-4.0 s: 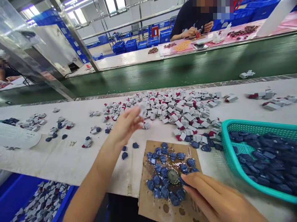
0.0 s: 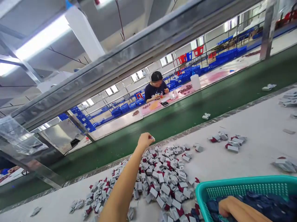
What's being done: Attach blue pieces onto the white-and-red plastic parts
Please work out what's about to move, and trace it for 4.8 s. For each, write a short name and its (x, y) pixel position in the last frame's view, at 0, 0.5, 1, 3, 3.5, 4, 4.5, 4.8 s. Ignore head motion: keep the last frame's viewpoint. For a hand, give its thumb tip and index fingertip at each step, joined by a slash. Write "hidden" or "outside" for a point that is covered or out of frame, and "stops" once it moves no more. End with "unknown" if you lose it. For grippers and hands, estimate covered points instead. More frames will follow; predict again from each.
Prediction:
white-and-red plastic part: hidden hidden hidden hidden hidden hidden (152, 140) (137, 162)
small blue plastic piece: hidden hidden hidden hidden hidden hidden (224, 209) outside
left hand: (155, 137)/(153, 137) (97, 206)/(105, 205) unknown

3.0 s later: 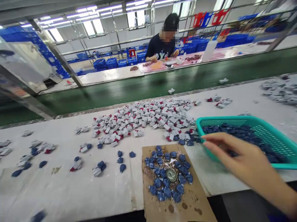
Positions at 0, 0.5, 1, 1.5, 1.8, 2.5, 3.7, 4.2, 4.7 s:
white-and-red plastic part: hidden hidden hidden (157, 92) (155, 98) (141, 194) hidden hidden hidden
small blue plastic piece: hidden hidden hidden (219, 123) (207, 154) (173, 175) hidden hidden hidden
right hand: (204, 146)/(200, 144) (209, 133)/(213, 134) (210, 129)/(204, 128) (223, 122)/(213, 122) (208, 153)/(202, 154) (172, 179)/(173, 181) (206, 143)/(202, 139) (205, 131)/(201, 130) (214, 129)/(207, 131)

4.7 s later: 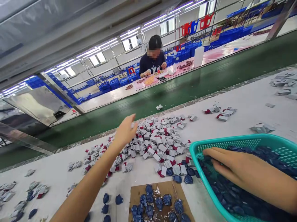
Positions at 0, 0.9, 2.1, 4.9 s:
white-and-red plastic part: hidden (137, 116) outside outside
right hand: (215, 160)/(208, 162) (230, 175)/(224, 178) outside unknown

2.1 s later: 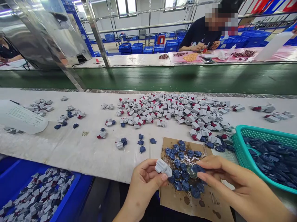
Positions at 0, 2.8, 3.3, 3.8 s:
white-and-red plastic part: (163, 168) (188, 179) (165, 161) (163, 156)
small blue plastic piece: (199, 169) hidden (171, 158) (169, 152)
left hand: (170, 172)/(164, 164) (182, 167)/(183, 166) (171, 144)/(173, 158) (168, 145)/(168, 155)

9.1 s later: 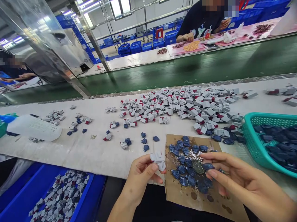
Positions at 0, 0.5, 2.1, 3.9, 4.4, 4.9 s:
white-and-red plastic part: (158, 162) (161, 168) (181, 183) hidden hidden hidden
small blue plastic piece: (208, 167) (204, 165) (193, 184) hidden hidden hidden
left hand: (160, 163)/(162, 158) (166, 171)/(164, 167) (197, 202)/(181, 183) (74, 161)/(68, 169) unknown
right hand: (207, 173)/(200, 160) (204, 168)/(199, 165) (189, 185)/(195, 193) unknown

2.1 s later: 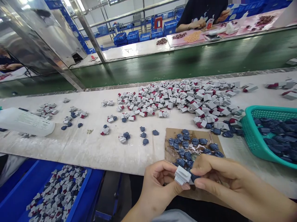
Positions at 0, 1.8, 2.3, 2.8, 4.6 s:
left hand: (199, 194)/(182, 177) (69, 157)/(63, 165) unknown

